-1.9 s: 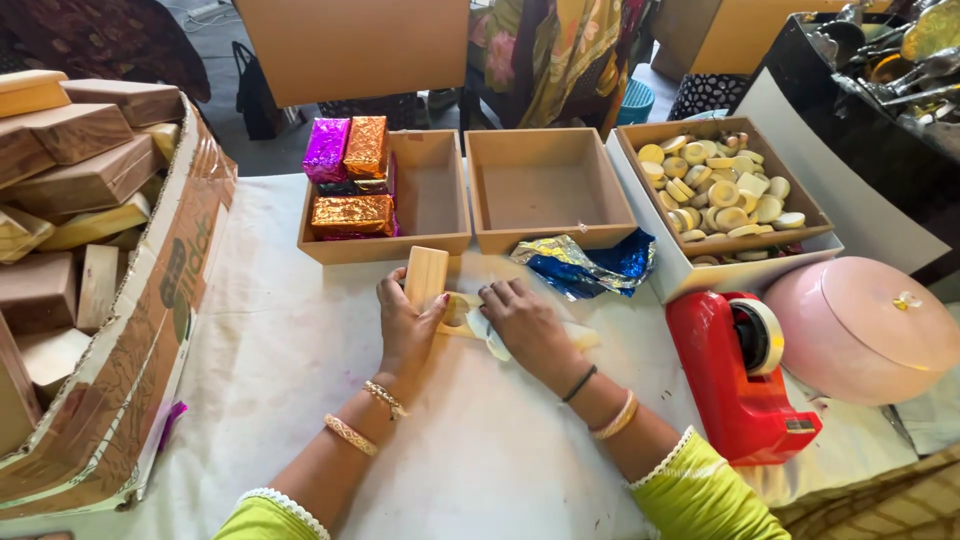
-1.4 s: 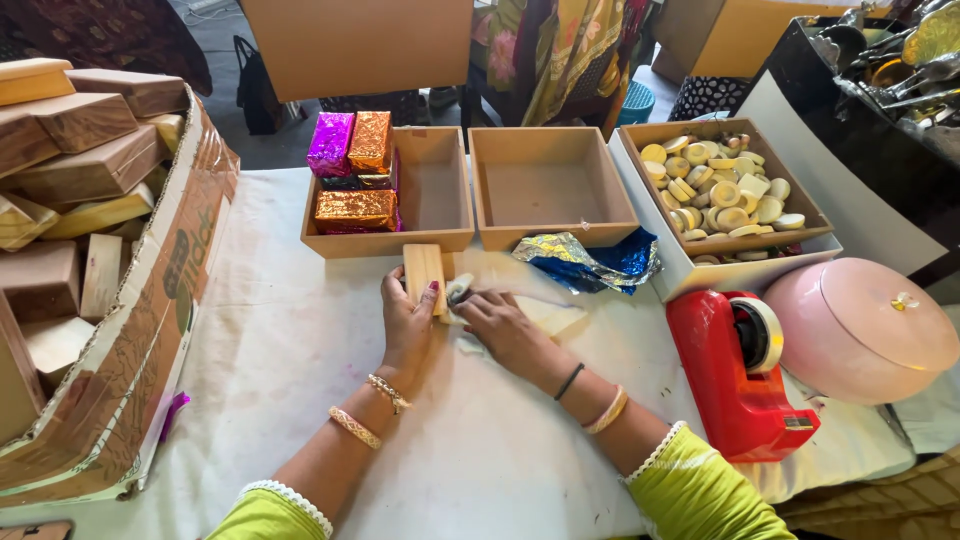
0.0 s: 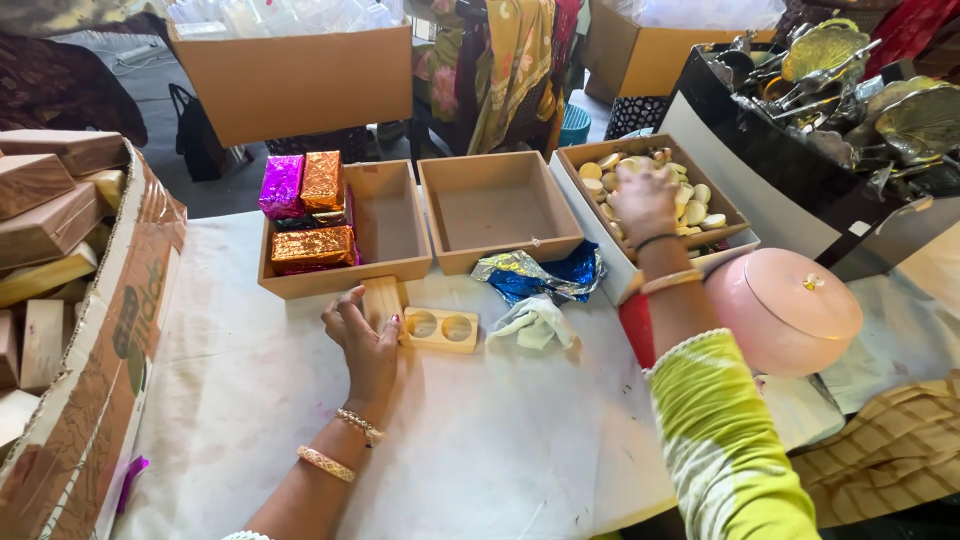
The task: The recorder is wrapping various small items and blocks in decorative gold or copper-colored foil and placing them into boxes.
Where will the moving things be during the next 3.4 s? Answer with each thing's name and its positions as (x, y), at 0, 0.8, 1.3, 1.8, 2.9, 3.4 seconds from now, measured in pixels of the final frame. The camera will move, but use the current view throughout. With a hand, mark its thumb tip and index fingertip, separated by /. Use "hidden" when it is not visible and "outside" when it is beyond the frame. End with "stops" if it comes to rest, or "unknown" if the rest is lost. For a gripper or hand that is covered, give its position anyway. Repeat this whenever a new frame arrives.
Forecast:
wooden box lid: (382, 300) (381, 299) (374, 292) (374, 292) (411, 307) (433, 318)
small wooden box with two round holes: (439, 328) (439, 328) (439, 328) (439, 328) (432, 327) (405, 339)
small round wooden disc: hidden hidden (493, 234) (409, 315) hidden hidden
left hand: (395, 320)/(362, 290) (399, 319)/(374, 290) (415, 314)/(410, 294) (424, 317)/(410, 313) (415, 331)/(394, 286) (437, 344)/(423, 294)
right hand: (616, 194)/(626, 179) (605, 203)/(625, 198) (487, 248)/(504, 227) (438, 322)/(438, 302) (456, 350)/(448, 295) (455, 347)/(441, 294)

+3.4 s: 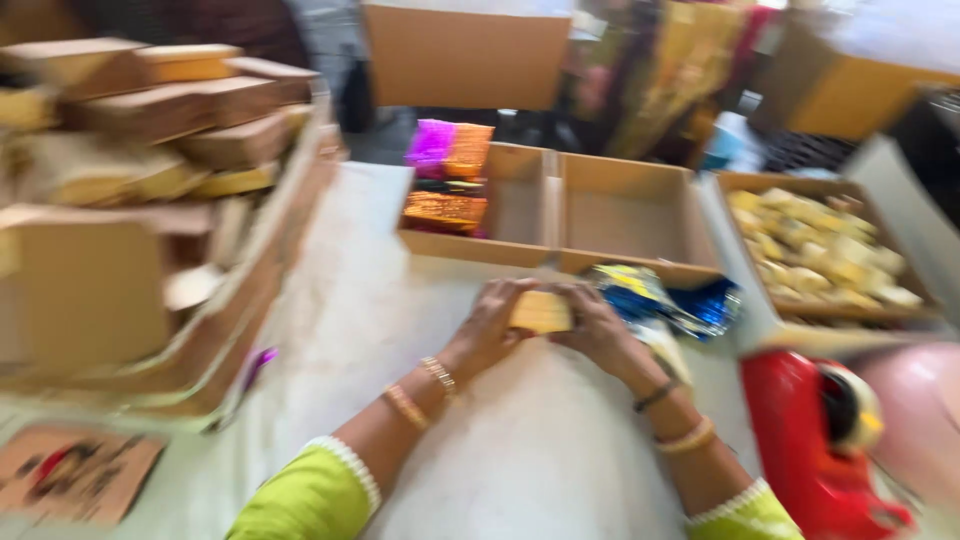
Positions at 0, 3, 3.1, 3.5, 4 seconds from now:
small wooden box with two round holes: (540, 316) (475, 306) stops
left hand: (534, 333)/(535, 282) outside outside outside outside

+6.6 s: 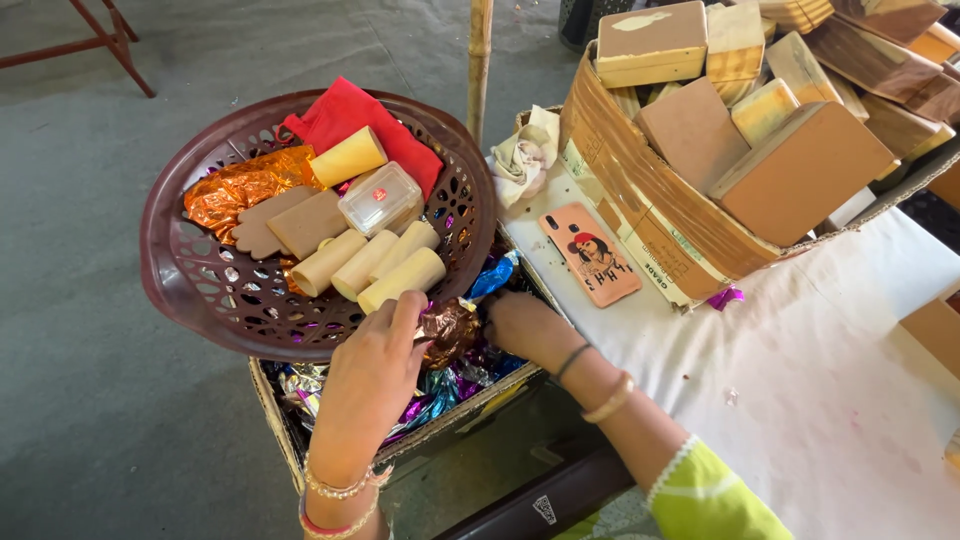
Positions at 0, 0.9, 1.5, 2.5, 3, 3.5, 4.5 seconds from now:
copper foil sheet: (449, 332) (475, 319) (483, 336) (479, 338) (479, 326) (498, 338) (664, 395)
left hand: (425, 346)/(419, 303) (459, 387)/(439, 301) (451, 389)/(447, 301) (441, 381)/(438, 316) (420, 364)/(430, 320) (438, 375)/(444, 311) (418, 335)/(425, 329)
right hand: (491, 332)/(493, 313) (535, 310)/(545, 299) (523, 329)/(522, 317) (526, 360)/(511, 307) (511, 331)/(506, 318) (531, 313)/(520, 316) (707, 380)/(691, 356)

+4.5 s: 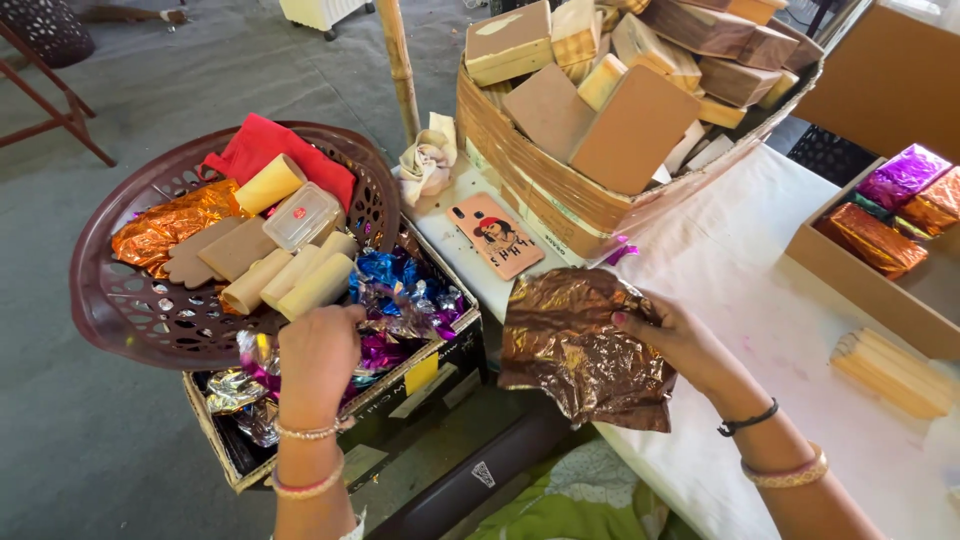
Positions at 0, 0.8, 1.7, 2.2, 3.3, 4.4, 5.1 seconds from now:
copper foil sheet: (585, 345) (669, 368) (741, 396) (764, 399) (791, 439) (854, 431) (879, 410)
brown plastic basket of craft items: (235, 243) (253, 269) (253, 269) (253, 269) hidden hidden hidden
left hand: (353, 328)/(361, 323) (330, 345)/(317, 347) (361, 331)/(341, 326) (378, 358)/(372, 336) (765, 373)/(765, 358) (877, 419)/(892, 383) (874, 374)/(883, 374)
right hand: (617, 323)/(607, 306) (703, 347)/(693, 339) (772, 358)/(761, 351) (802, 368)/(793, 357) (920, 402)/(887, 401) (914, 402)/(923, 397) outside

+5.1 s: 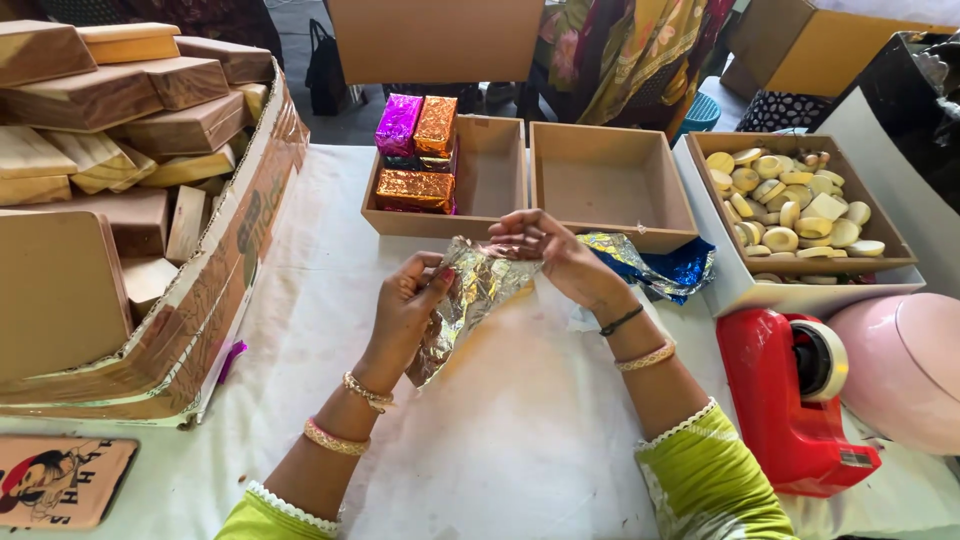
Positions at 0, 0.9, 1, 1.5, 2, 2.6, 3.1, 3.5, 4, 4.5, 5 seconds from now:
small wooden box with two round holes: hidden hidden hidden hidden (500, 263) (526, 243) (463, 255) (452, 290) (450, 309) (465, 299) (465, 299)
copper foil sheet: (470, 300) (492, 319) (484, 300) (472, 327) (464, 321) (461, 319) (465, 325) (454, 322) (456, 312) (455, 312) (468, 293)
left hand: (453, 275)/(458, 269) (444, 278)/(433, 291) (441, 281)/(430, 289) (435, 292)/(436, 264) (484, 340)/(471, 306) (496, 320)/(466, 279) (506, 333)/(464, 284) (421, 282)/(428, 265) (420, 273)/(403, 243) (417, 266)/(422, 254) (414, 261)/(422, 255)
right hand: (545, 245)/(508, 221) (514, 245)/(533, 237) (501, 251)/(527, 246) (482, 321)/(470, 273) (511, 271)/(512, 250) (526, 267)/(540, 238) (465, 272)/(479, 250) (469, 315)/(472, 270) (468, 338)/(467, 294) (506, 281)/(525, 253) (511, 257)/(518, 241)

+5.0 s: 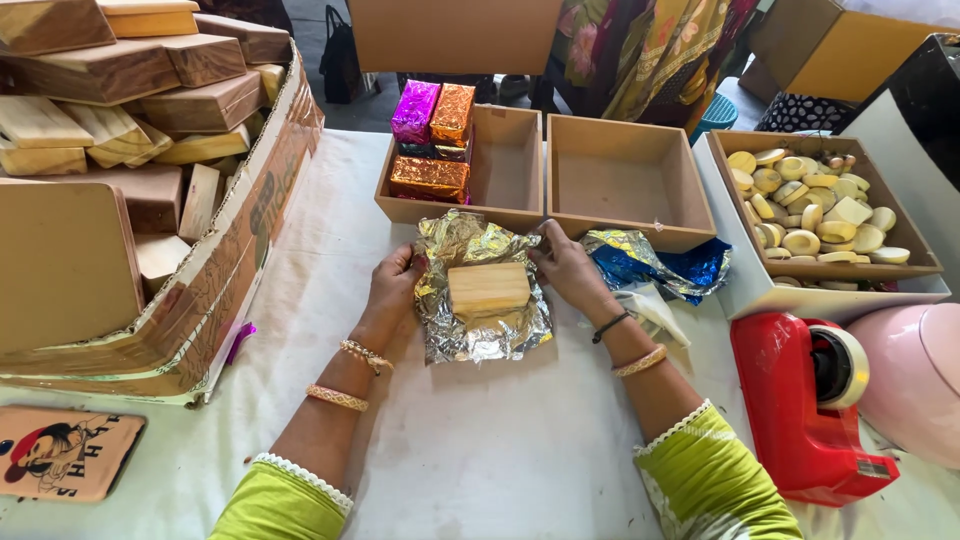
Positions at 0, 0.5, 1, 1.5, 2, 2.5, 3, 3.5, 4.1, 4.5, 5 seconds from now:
copper foil sheet: (480, 291) (485, 297) (486, 311) (488, 314) (488, 305) (478, 311) (485, 313) (491, 315) (491, 313) (492, 312) (481, 312)
left hand: (426, 258)/(435, 251) (457, 277)/(451, 252) (448, 295)/(461, 283) (450, 316)/(458, 301) (438, 320)/(451, 315) (423, 285)/(412, 288) (474, 314)/(472, 266) (474, 315)/(473, 267) (472, 316)/(473, 267) (473, 314)/(471, 268) (448, 282)/(448, 260)
right hand: (525, 256)/(532, 240) (523, 282)/(519, 249) (526, 286)/(528, 276) (517, 307)/(522, 280) (514, 304)/(508, 293) (509, 304)/(506, 294) (516, 303)/(519, 292) (535, 286)/(530, 255) (540, 267)/(539, 258) (545, 249)/(539, 241) (516, 304)/(486, 282)

